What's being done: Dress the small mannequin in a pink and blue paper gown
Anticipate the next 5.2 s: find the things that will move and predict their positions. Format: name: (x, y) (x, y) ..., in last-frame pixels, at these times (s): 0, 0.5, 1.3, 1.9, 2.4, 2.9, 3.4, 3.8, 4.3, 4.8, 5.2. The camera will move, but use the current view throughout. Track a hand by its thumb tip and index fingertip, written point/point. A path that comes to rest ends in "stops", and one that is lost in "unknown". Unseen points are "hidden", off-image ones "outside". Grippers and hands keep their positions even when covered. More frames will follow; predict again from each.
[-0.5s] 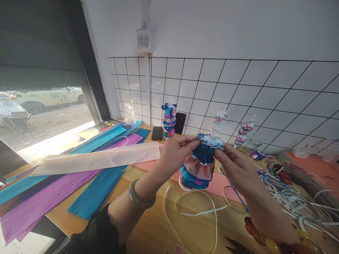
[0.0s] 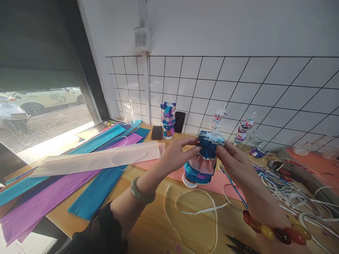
small mannequin in pink and blue ruffled gown: (202, 161) (202, 161) (204, 160) (205, 160) (203, 160) (203, 160) (203, 160) (203, 160) (202, 160) (201, 147) (200, 139)
left hand: (202, 148)/(203, 139) (201, 151)/(204, 146) (200, 151)/(205, 154) (198, 146)/(203, 151) (193, 152)/(195, 156) (194, 214)/(188, 209) (196, 206)/(196, 210) (196, 202)/(199, 201) (193, 181)/(189, 175) unknown
right hand: (215, 145)/(207, 141) (206, 152)/(202, 149) (202, 151)/(203, 158) (221, 152)/(213, 145) (243, 177)/(231, 167) (241, 228)/(230, 214) (222, 205)/(213, 202) (227, 202)/(218, 200) (221, 199)/(214, 198) (219, 200)/(211, 201) (217, 200)/(210, 201)

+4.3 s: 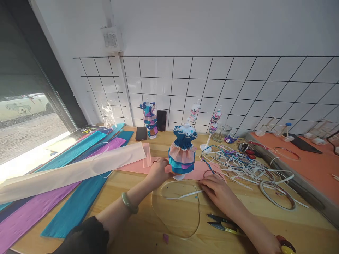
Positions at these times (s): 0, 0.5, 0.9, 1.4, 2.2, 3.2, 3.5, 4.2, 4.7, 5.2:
small mannequin in pink and blue ruffled gown: (182, 153) (181, 141) (181, 134) stops
long curled cream paper strip: (176, 208) (176, 208) (176, 208) (176, 208) (176, 208) (179, 207) (176, 209) (129, 189) stops
thin tape roll: (213, 177) (213, 177) (213, 177) (213, 177) (213, 177) (213, 179) (213, 178) (206, 178) stops
short white tape strip: hidden hidden hidden hidden hidden hidden hidden hidden (194, 195) (193, 187)
right hand: (203, 185)/(197, 185) (201, 187)/(195, 188) (200, 187)/(194, 189) (200, 187)/(195, 189) (202, 189)/(199, 195) (206, 185)/(203, 188) (208, 183)/(201, 181) (204, 188)/(198, 175) (202, 188)/(197, 176) (203, 187)/(199, 174)

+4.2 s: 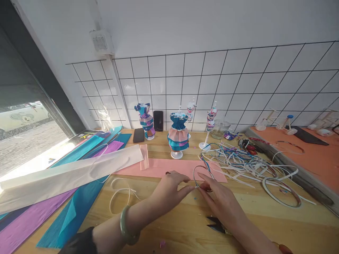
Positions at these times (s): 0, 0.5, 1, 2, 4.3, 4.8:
pink paper piece with blue trim: (144, 157) (144, 157) (144, 157) (144, 157) (152, 159) (184, 187)
thin tape roll: (204, 179) (202, 178) (202, 177) (197, 183) (196, 190) hidden
short white tape strip: hidden (190, 197) (188, 188) hidden (156, 203) (156, 203)
left hand: (193, 187)/(192, 184) (201, 188)/(199, 193) (196, 194)/(196, 186) (192, 194)/(193, 193) (152, 158)/(153, 161) (180, 185)/(174, 185)
right hand: (202, 189)/(196, 175) (200, 189)/(194, 177) (201, 188)/(196, 174) (198, 195)/(189, 177) (196, 200)/(194, 189) (198, 194)/(192, 183)

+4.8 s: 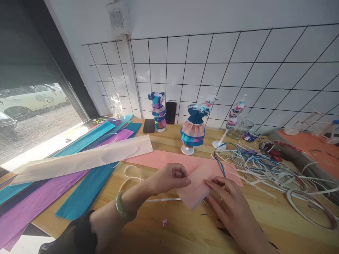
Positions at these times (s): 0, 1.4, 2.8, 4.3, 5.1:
pink paper piece with blue trim: (197, 186) (199, 193) (195, 206) (191, 196) (190, 204)
left hand: (192, 183)/(185, 181) (194, 181)/(197, 180) (200, 192)/(199, 196) (181, 179)/(181, 181) (189, 199)/(184, 201)
right hand: (210, 194)/(204, 182) (206, 190)/(200, 189) (205, 188)/(199, 192) (203, 190)/(199, 190) (205, 185)/(206, 194)

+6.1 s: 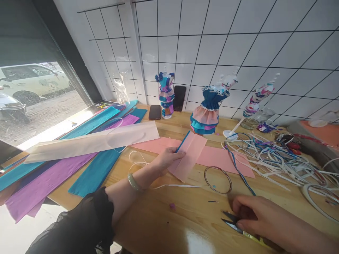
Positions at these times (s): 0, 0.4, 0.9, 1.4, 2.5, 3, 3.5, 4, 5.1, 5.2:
pink paper piece with blue trim: (188, 155) (196, 165) (200, 167) (209, 171) (208, 171) (187, 153) (191, 158) (196, 161) (205, 172) (205, 171)
black and yellow thread snips: (232, 225) (224, 230) (222, 214) (222, 214) (222, 214) (214, 206) (214, 209) (220, 187) (232, 178) (233, 178)
left hand: (190, 152)/(188, 155) (197, 165)/(194, 165) (203, 167)/(201, 169) (205, 169)/(202, 176) (206, 172)/(199, 177) (192, 154)/(188, 156) (196, 162)/(195, 159) (197, 168)/(198, 166) (206, 183)/(207, 177) (205, 183)/(206, 174)

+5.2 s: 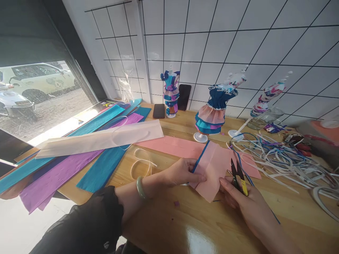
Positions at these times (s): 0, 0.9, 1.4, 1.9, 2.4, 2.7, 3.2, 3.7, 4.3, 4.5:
pink paper piece with blue trim: (210, 170) (208, 171) (200, 167) (196, 158) (195, 158) (195, 158) (197, 160) (199, 161) (200, 158) (205, 161)
black and yellow thread snips: (239, 178) (239, 178) (235, 178) (233, 179) (224, 182) (221, 185) (221, 187) (222, 188) (215, 211) (211, 206)
left hand: (211, 182)/(211, 174) (209, 173)/(207, 175) (206, 170)/(206, 165) (201, 163)/(201, 164) (201, 162)/(201, 159) (200, 163)/(202, 158) (201, 164)/(204, 160) (202, 168)/(205, 165) (204, 170)/(205, 162) (206, 176)/(210, 165)
right hand: (220, 179)/(221, 189) (220, 177)/(220, 186) (219, 178)/(215, 183) (220, 178)/(213, 181) (224, 177)/(212, 184) (222, 179)/(211, 190) (221, 178)/(214, 191) (220, 179)/(214, 193) (209, 211)/(213, 216) (217, 199)/(217, 204)

